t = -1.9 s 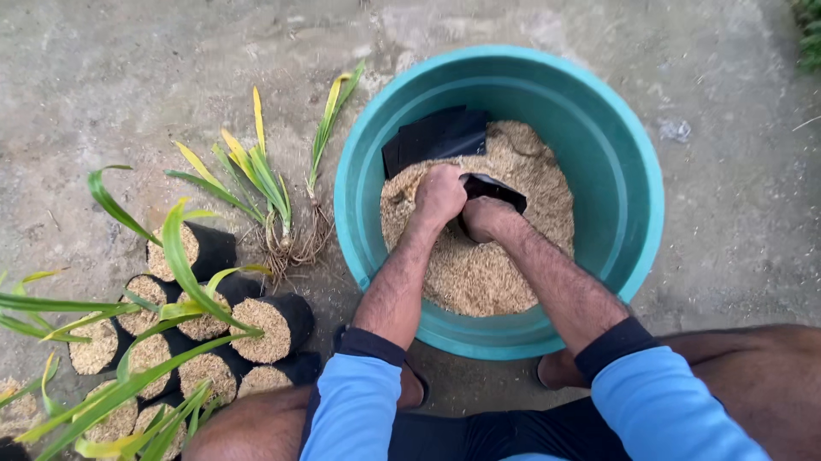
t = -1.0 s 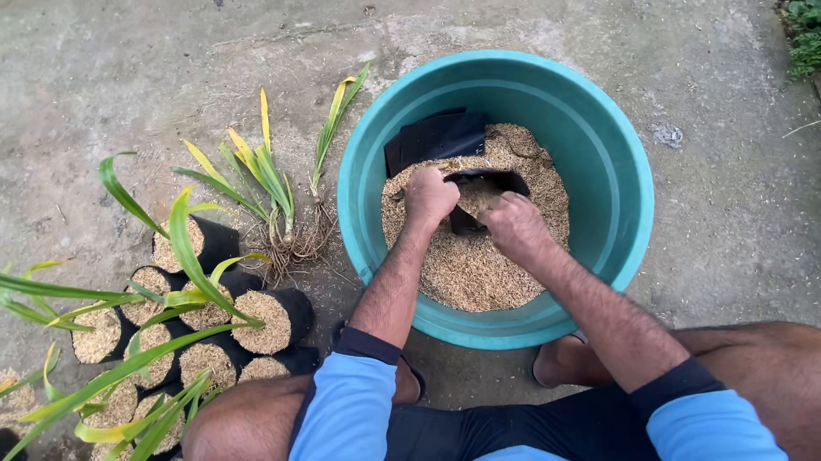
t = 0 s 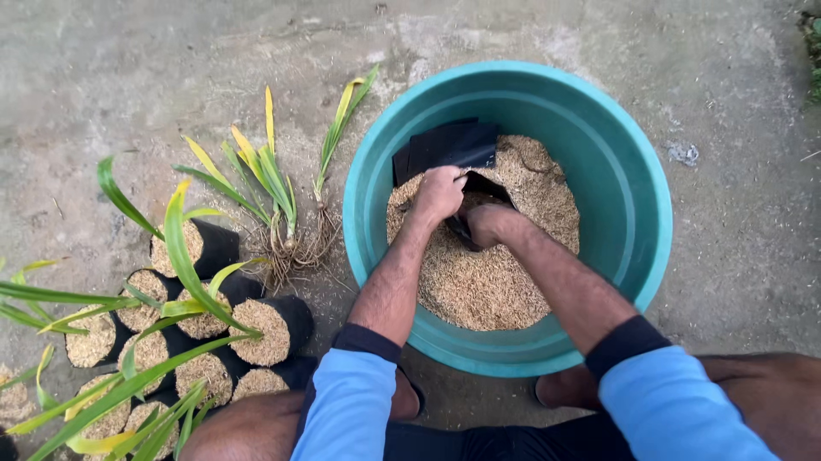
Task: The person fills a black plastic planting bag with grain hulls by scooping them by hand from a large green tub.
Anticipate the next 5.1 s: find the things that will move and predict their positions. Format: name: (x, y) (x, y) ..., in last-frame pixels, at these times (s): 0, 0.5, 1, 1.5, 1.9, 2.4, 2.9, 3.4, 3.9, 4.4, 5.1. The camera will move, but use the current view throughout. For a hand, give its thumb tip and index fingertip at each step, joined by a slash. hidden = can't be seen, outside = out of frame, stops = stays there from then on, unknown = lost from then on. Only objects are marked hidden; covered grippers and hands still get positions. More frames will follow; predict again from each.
open black plastic planting bag: (480, 202) (490, 204) (481, 199) (490, 202) (486, 207) (500, 197) (494, 199) (493, 199) (514, 193) (512, 197) (534, 209)
left hand: (465, 181)/(462, 185) (450, 198)/(452, 188) (456, 187)/(459, 186) (466, 182)/(458, 189) (461, 186)/(457, 192) (482, 191)/(478, 167) (473, 178)/(470, 181) (446, 195)/(459, 179) (474, 212)/(470, 200) (477, 224)/(483, 222) (488, 235)/(494, 216)
right hand: (481, 239)/(466, 224) (489, 218)/(494, 220) (468, 219)/(470, 222) (480, 225)/(465, 200) (493, 247)/(477, 234) (505, 233)/(487, 227) (468, 219)/(473, 220) (477, 239)/(477, 234) (525, 211)/(520, 193) (532, 220)/(526, 212) (512, 239)/(524, 230)

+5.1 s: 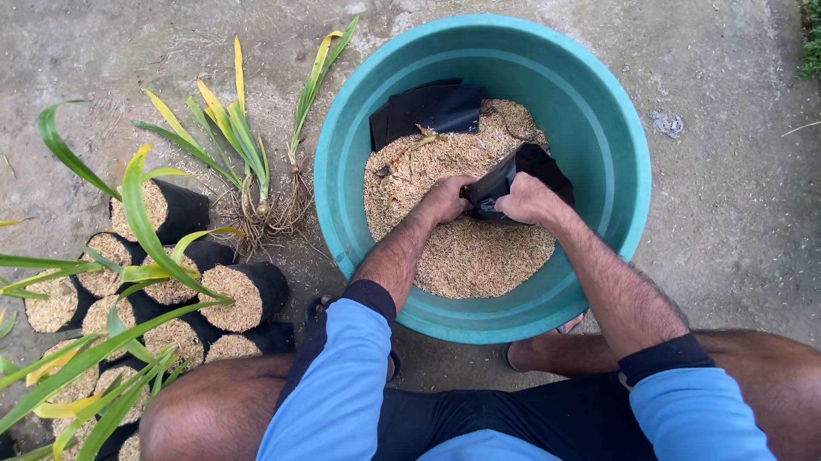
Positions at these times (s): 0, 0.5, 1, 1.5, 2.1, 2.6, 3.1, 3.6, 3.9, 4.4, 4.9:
open black plastic planting bag: (517, 182) (517, 189) (522, 205) (519, 210) (497, 208) (488, 205) stops
left hand: (470, 207)/(477, 187) (464, 205)/(473, 206) (467, 206)/(479, 211) (468, 207)/(476, 210) (467, 216)/(464, 194) (448, 212)/(448, 212) (458, 203)/(453, 202) (468, 188)/(461, 198) (468, 191)/(455, 185) (469, 190)/(458, 184) (455, 181)/(453, 186)
right hand: (494, 212)/(507, 203) (498, 227)/(506, 220) (502, 237)/(514, 230) (498, 245)/(509, 237) (499, 217)/(470, 198) (476, 205)/(476, 213) (492, 222)/(492, 229) (480, 219)/(480, 225) (498, 218)/(499, 221) (501, 224)/(501, 227) (490, 236)/(482, 220)

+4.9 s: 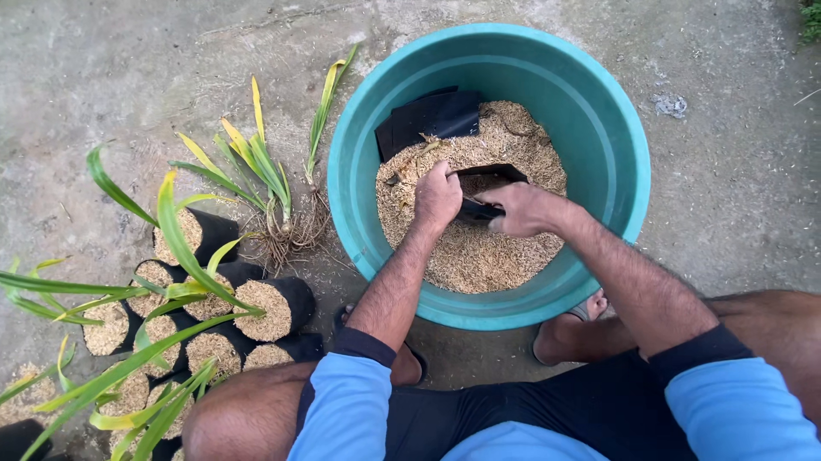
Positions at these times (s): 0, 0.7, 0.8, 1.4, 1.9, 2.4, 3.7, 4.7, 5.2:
open black plastic planting bag: (485, 193) (486, 170) (489, 167) (498, 177) (497, 177) (476, 170) (479, 180) (470, 181) (484, 174)
left hand: (453, 176)/(452, 182) (458, 153)/(456, 147) (457, 162)/(456, 161) (471, 159)/(469, 168) (463, 157)/(460, 162) (472, 153)/(455, 133) (453, 165)/(454, 170) (452, 154)/(453, 164) (470, 151)/(470, 149)
right hand: (490, 222)/(482, 209) (507, 179)/(510, 187) (514, 173)/(516, 180) (481, 206)/(483, 202) (492, 207)/(484, 187) (494, 187)/(501, 194) (477, 206)/(478, 212) (479, 197)/(477, 211) (511, 169)/(526, 153)

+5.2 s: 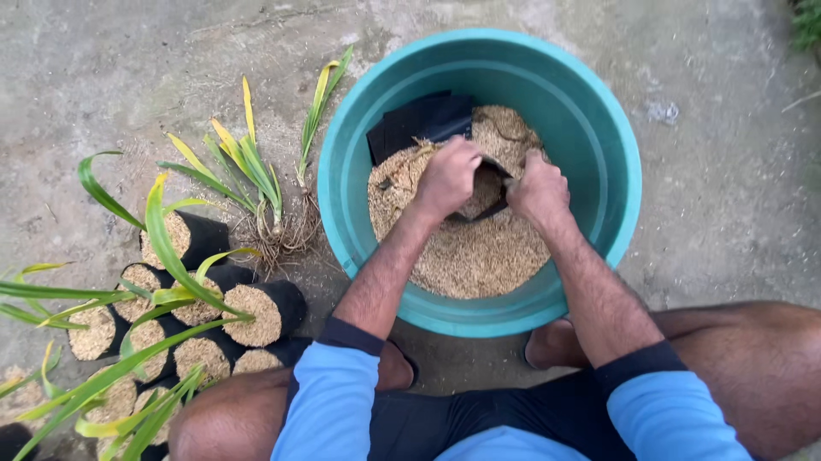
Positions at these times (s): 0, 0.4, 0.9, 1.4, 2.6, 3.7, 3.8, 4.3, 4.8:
left hand: (467, 166)/(467, 164) (473, 202)/(474, 205) (484, 196)/(484, 197) (481, 206)/(481, 212) (479, 177)/(442, 155) (440, 195)/(427, 170) (444, 193)/(434, 168) (445, 196)/(428, 169) (459, 196)/(466, 188)
right hand: (509, 183)/(523, 167) (500, 207)/(510, 210) (507, 204)/(502, 209) (505, 206)/(501, 208) (500, 164)/(498, 157) (488, 182)/(467, 192) (487, 197)/(464, 206) (530, 200)/(525, 209) (475, 273)/(483, 268)

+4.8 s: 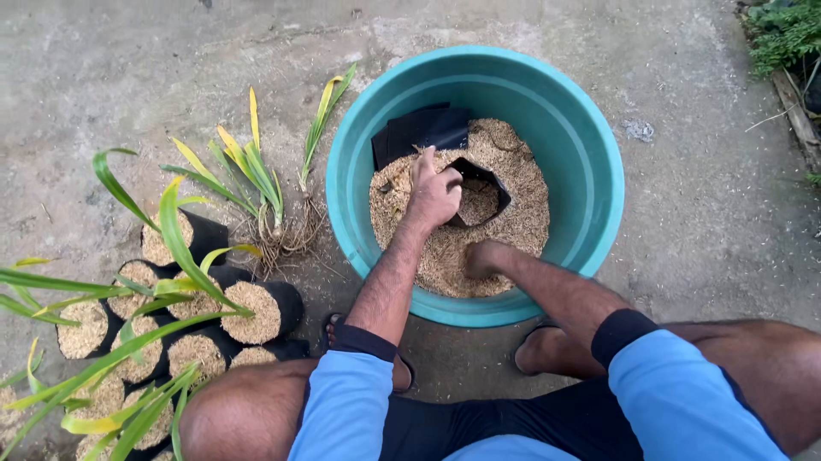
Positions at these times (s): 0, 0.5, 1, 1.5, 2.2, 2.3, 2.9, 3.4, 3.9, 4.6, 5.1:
left hand: (456, 190)/(462, 183) (471, 174)/(489, 138) (444, 184)/(440, 190) (451, 185)/(445, 196) (447, 184)/(442, 197) (450, 186)/(444, 200) (438, 180)/(426, 195) (449, 173)/(446, 171) (439, 171)/(429, 181) (444, 188)/(440, 197) (440, 187)/(438, 197)
right hand: (469, 270)/(476, 266) (457, 298)/(454, 273) (473, 275)/(469, 257) (490, 190)/(502, 166) (471, 208)/(472, 209) (470, 203)/(472, 203) (499, 186)/(493, 185) (452, 278)/(447, 265) (491, 269)/(483, 260) (457, 184)/(456, 166) (459, 220)/(453, 218)

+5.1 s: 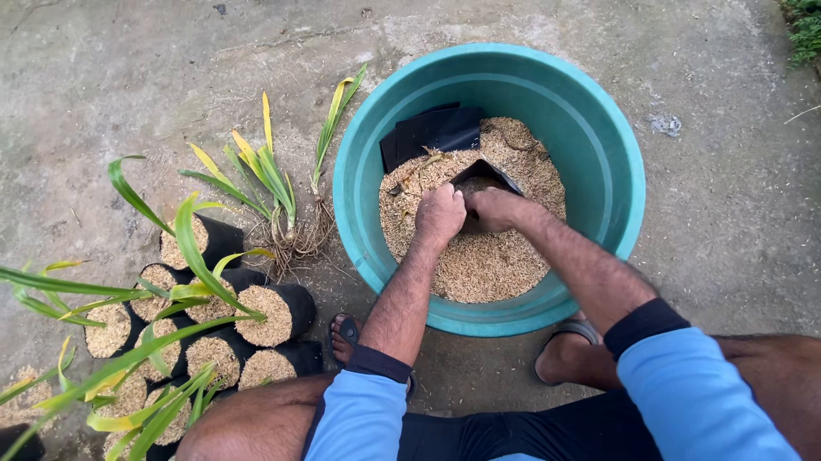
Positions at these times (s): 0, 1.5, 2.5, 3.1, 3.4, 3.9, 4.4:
left hand: (456, 193)/(454, 203) (465, 200)/(466, 178) (458, 205)/(464, 175) (455, 195)/(458, 166) (473, 172)/(446, 175) (460, 181)/(456, 186) (495, 169)/(499, 175)
right hand: (476, 227)/(470, 224) (492, 265)/(486, 247) (481, 216)/(480, 219) (491, 200)/(482, 200) (477, 216)/(468, 213) (471, 221)/(471, 222) (470, 224)/(479, 207)

